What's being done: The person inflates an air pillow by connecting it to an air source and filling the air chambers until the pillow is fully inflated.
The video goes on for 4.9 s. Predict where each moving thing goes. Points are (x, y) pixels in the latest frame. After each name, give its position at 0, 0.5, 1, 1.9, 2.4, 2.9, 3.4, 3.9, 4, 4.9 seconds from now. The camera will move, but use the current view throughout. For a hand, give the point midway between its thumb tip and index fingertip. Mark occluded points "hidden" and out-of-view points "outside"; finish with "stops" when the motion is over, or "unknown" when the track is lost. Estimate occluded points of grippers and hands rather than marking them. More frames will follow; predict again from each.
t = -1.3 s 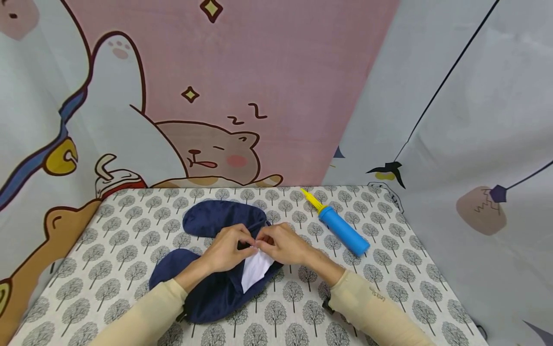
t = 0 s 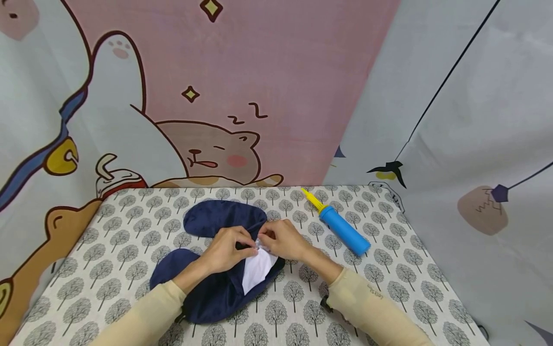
blue hand pump with yellow nozzle: (338, 225) (338, 225) (338, 225) (337, 224) (337, 223) (337, 224) (337, 223) (337, 221) (336, 221) (328, 236)
right hand: (264, 240) (265, 238) (285, 229) (329, 211) (336, 216) (338, 217) (340, 217) (340, 217) (339, 217) (330, 233)

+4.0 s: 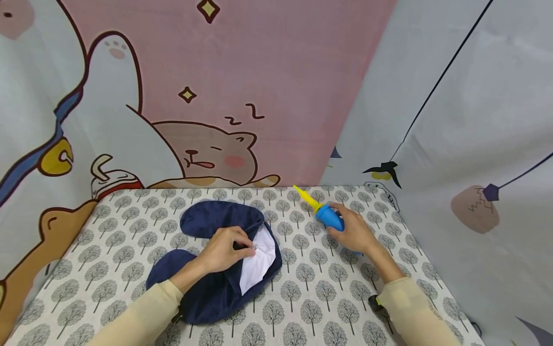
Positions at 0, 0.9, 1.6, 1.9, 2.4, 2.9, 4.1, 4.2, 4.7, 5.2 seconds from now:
blue hand pump with yellow nozzle: (333, 221) (324, 235) (323, 235) (321, 240) (319, 245) (317, 249) (316, 245) (316, 244) (315, 243) (312, 240)
right hand: (336, 217) (327, 233) (324, 234) (319, 240) (319, 245) (317, 251) (319, 246) (319, 246) (319, 244) (315, 241)

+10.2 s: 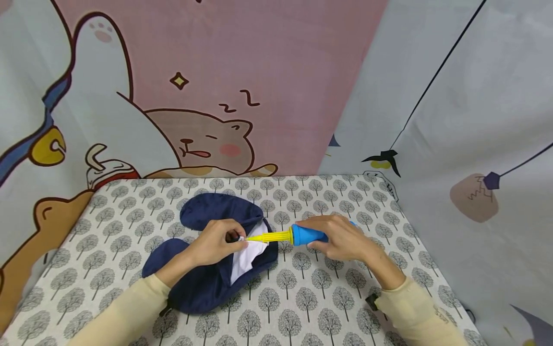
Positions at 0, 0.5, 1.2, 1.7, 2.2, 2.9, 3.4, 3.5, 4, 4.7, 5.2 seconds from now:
blue hand pump with yellow nozzle: (308, 235) (307, 233) (304, 234) (306, 231) (305, 231) (304, 232) (315, 229) (318, 229) (340, 225) (322, 234) (305, 237)
left hand: (252, 243) (251, 243) (250, 245) (252, 241) (272, 236) (284, 235) (277, 232) (276, 232) (278, 234) (286, 239) (288, 240)
right hand: (309, 236) (308, 235) (306, 237) (308, 234) (308, 233) (308, 234) (332, 232) (339, 231) (369, 227) (346, 236) (328, 239)

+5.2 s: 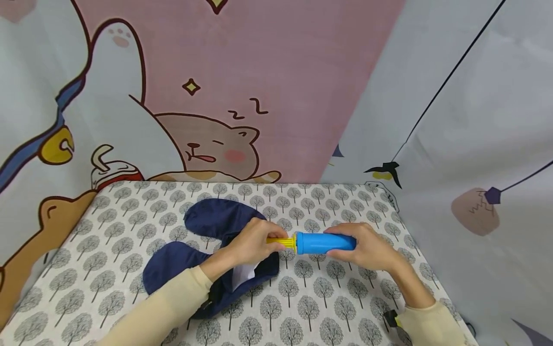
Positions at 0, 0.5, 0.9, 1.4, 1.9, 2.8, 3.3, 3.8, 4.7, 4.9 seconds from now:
navy U-shaped inflatable pillow: (224, 275) (224, 274) (222, 272) (224, 274) (224, 276) (222, 275) (221, 270) (221, 268) (218, 264) (218, 264)
blue hand pump with yellow nozzle: (309, 243) (335, 238) (345, 233) (325, 236) (308, 239) (335, 232) (318, 236) (304, 240) (320, 232) (316, 233)
left hand: (293, 246) (293, 244) (289, 241) (291, 243) (292, 242) (287, 240) (287, 241) (288, 242) (281, 238) (281, 239)
right hand: (332, 246) (362, 239) (374, 233) (349, 236) (331, 239) (361, 229) (342, 238) (325, 241) (345, 231) (339, 233)

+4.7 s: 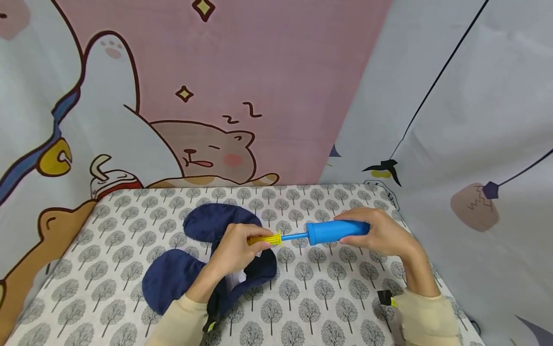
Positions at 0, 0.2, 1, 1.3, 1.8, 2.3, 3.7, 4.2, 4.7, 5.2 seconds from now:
blue hand pump with yellow nozzle: (318, 234) (314, 235) (311, 238) (323, 234) (327, 232) (304, 237) (307, 235) (314, 234) (333, 228) (318, 233)
right hand: (343, 232) (337, 235) (335, 237) (350, 231) (354, 232) (326, 238) (335, 233) (345, 232) (368, 224) (350, 231)

